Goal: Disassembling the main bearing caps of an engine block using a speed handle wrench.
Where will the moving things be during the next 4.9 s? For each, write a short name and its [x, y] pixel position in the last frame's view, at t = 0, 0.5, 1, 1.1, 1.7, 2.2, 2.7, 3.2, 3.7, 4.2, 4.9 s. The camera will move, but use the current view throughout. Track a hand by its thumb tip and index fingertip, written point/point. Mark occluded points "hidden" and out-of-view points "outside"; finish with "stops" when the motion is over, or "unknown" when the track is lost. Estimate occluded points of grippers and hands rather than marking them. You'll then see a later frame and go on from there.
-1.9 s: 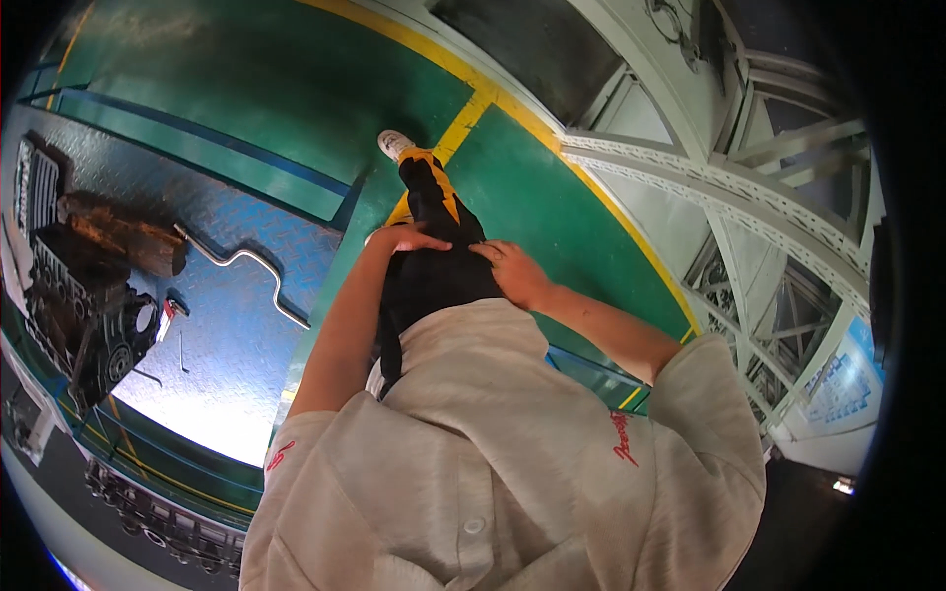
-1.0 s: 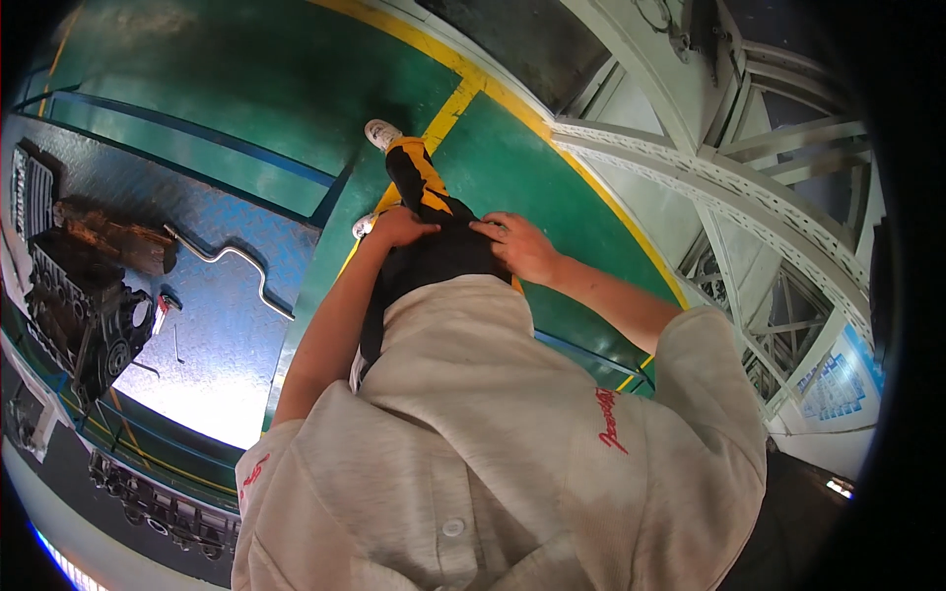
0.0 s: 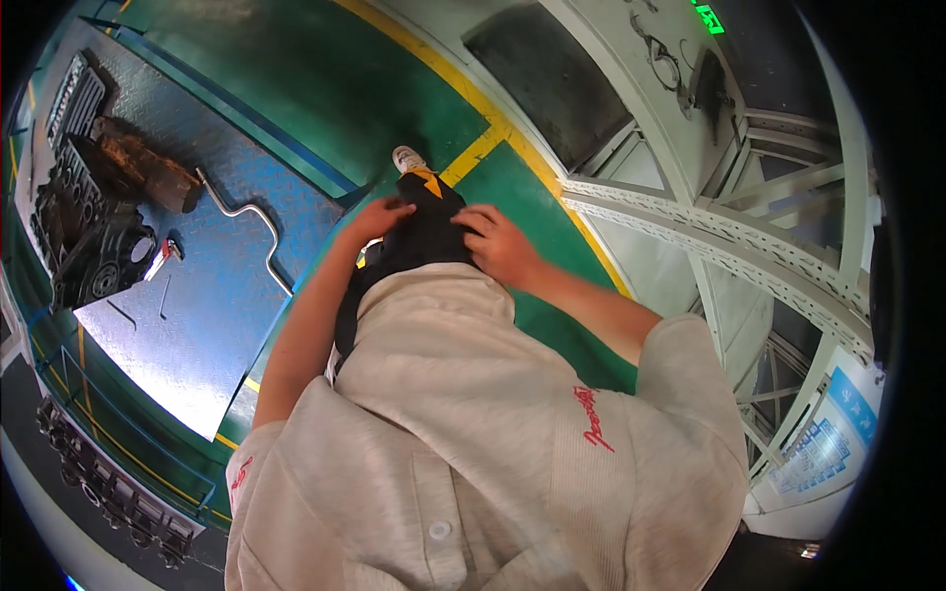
dark smartphone: hidden [502, 185] hidden hidden hidden [861, 184] hidden hidden hidden hidden hidden
chrome speed handle wrench: [257, 211] [257, 211] [257, 211] [257, 211] [257, 211] [257, 211] [257, 211] [279, 190] [315, 223] hidden [78, 388]
left hand: [415, 208]/[406, 209] [390, 175]/[388, 176] [334, 189]/[341, 192] [330, 192]/[337, 193] [331, 203]/[338, 203] [328, 257]/[335, 255] [334, 356]/[342, 351] [259, 412]/[260, 404] [182, 388]/[174, 389] [183, 383]/[176, 385] [123, 381]/[119, 368]
right hand: [476, 252]/[471, 244] [532, 180]/[531, 162] unknown

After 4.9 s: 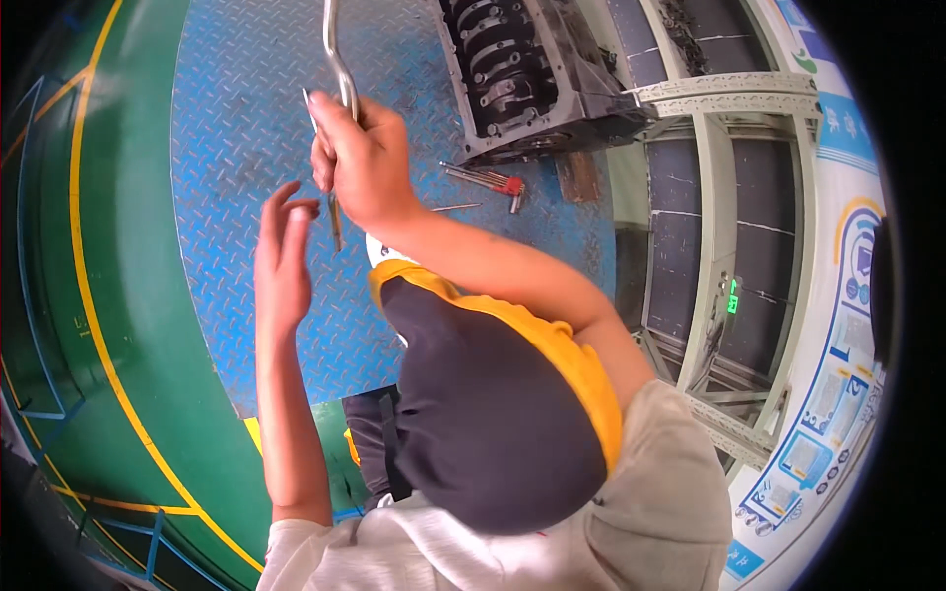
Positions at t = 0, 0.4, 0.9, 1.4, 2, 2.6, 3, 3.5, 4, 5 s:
chrome speed handle wrench: [349, 118] [344, 113] [370, 60] [404, 48] [404, 56] [414, 70] [414, 61] [379, 12] [385, 12] [343, 26]
left hand: [300, 226]/[288, 194] [261, 185]/[255, 211] [262, 115]/[221, 112] [300, 71]/[264, 64] [303, 69]/[271, 67] [297, 53]/[281, 65] [300, 76]/[286, 87] [311, 32]/[300, 28] [323, 72]/[306, 83] [311, 51]/[298, 52]
right hand: [319, 92]/[333, 146] [333, 90]/[338, 119] [371, 74]/[395, 96] [408, 60]/[427, 82] [416, 53]/[435, 79] [441, 34]/[437, 44] [446, 11]/[450, 35] outside/[402, 14] outside/[435, 2] outside/[409, 2]

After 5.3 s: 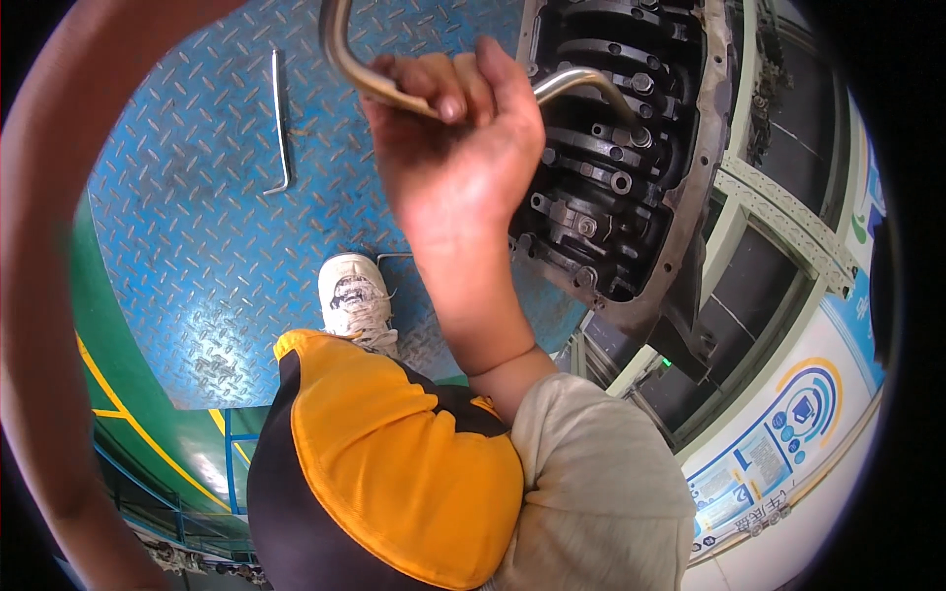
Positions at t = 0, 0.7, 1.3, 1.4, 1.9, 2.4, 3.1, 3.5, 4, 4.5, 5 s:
chrome speed handle wrench: [436, 111] [428, 26] outside outside [419, 72] [452, 71] [444, 159] outside outside [458, 171] outside
left hand: outside [282, 43]/[214, 75] [300, 96]/[259, 107] [302, 106]/[256, 120] outside [331, 18]/[312, 59] [239, 28]/[232, 22] [227, 73]/[208, 75] [249, 84]/[229, 89] outside [268, 86]/[240, 98]
right hand: [496, 43]/[485, 115] outside/[480, 30] outside outside [462, 39]/[445, 84] [592, 19]/[523, 85] [506, 76]/[502, 182] outside outside [546, 103]/[530, 193] outside

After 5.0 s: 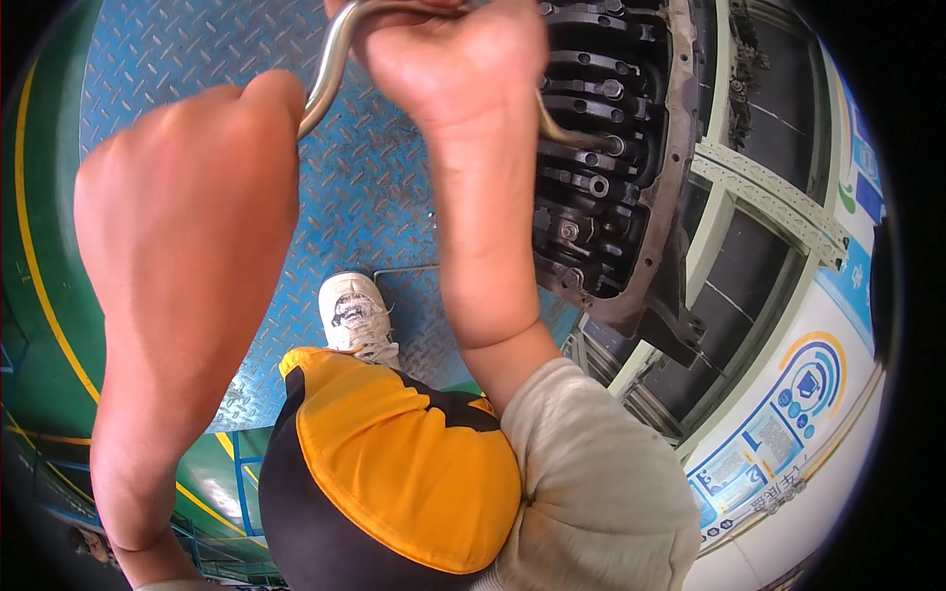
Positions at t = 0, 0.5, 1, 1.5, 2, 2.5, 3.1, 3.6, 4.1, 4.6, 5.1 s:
chrome speed handle wrench: [414, 6] [470, 62] [387, 75] [499, 211] outside [407, 8] [330, 74] [394, 50] [405, 28] [469, 16] [407, 27]
left hand: [265, 125]/[241, 138] [263, 85]/[259, 75] [268, 137]/[269, 129] [164, 66]/[167, 61] [195, 129]/[197, 130] [221, 152]/[228, 147] [206, 175]/[198, 174] [227, 152]/[220, 151] [212, 125]/[203, 126] [234, 92]/[217, 93] [246, 159]/[237, 164]
right hand: outside/[482, 1] [683, 62]/[599, 131] [434, 11]/[442, 65] [644, 159]/[600, 244] outside/[600, 26] outside/[447, 2] outside/[333, 78] outside/[414, 37] outside/[462, 25] outside/[581, 58] [438, 5]/[428, 29]

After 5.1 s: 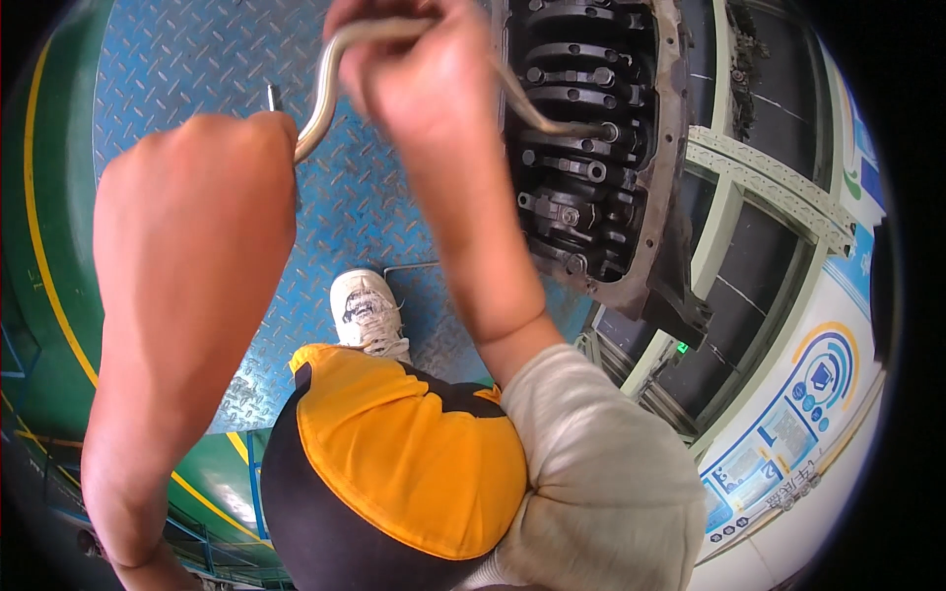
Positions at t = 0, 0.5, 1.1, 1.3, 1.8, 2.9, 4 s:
chrome speed handle wrench: [399, 28] [399, 146] [410, 172] [544, 85] [422, 41] [297, 171] [422, 200]
left hand: [255, 154]/[247, 159] [248, 66]/[254, 49] [256, 117]/[265, 98] [256, 115]/[265, 97] [242, 96]/[259, 78] [216, 220]/[220, 199] [282, 155]/[220, 161]
right hand: [430, 7]/[419, 29] [430, 87]/[411, 124] [432, 118]/[374, 102] outside outside [243, 112]/[188, 207] [492, 129]/[388, 148]

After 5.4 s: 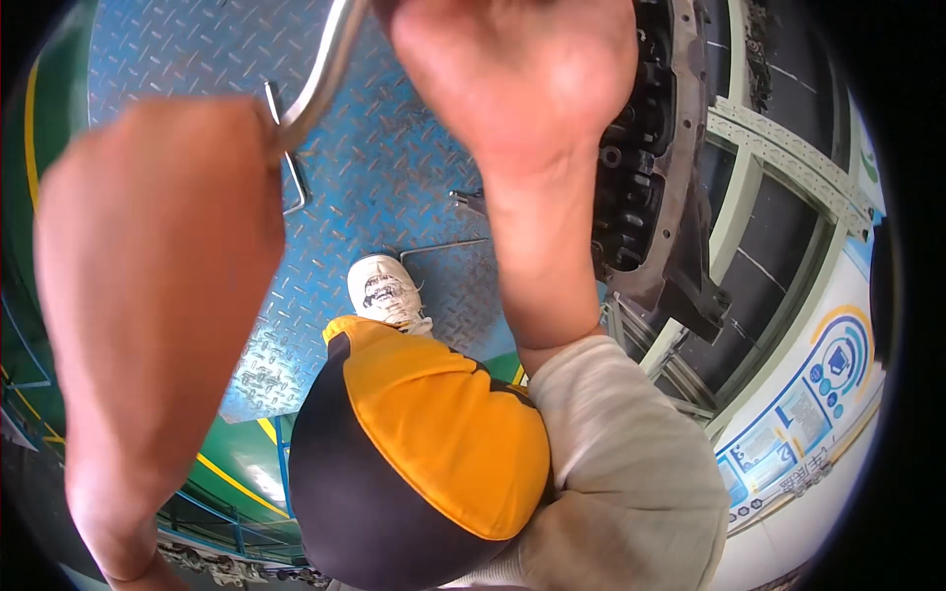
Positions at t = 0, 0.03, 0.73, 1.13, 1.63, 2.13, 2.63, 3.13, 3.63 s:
chrome speed handle wrench: [352, 12] [357, 10] [315, 83] [235, 207] [325, 260] [314, 252] [355, 311] [355, 306] [410, 264]
left hand: [244, 152]/[215, 170] [246, 175]/[221, 192] [264, 105]/[246, 108] [216, 286]/[192, 322] [310, 350]/[284, 386] [310, 376]/[287, 410] [280, 389]/[263, 419] [270, 366]/[251, 387] [293, 338]/[270, 366]
right hand: outside outside outside [214, 211]/[172, 261] [344, 215]/[298, 312] [291, 212]/[260, 275] [355, 285]/[361, 321] [377, 280]/[361, 320] [483, 181]/[479, 223]

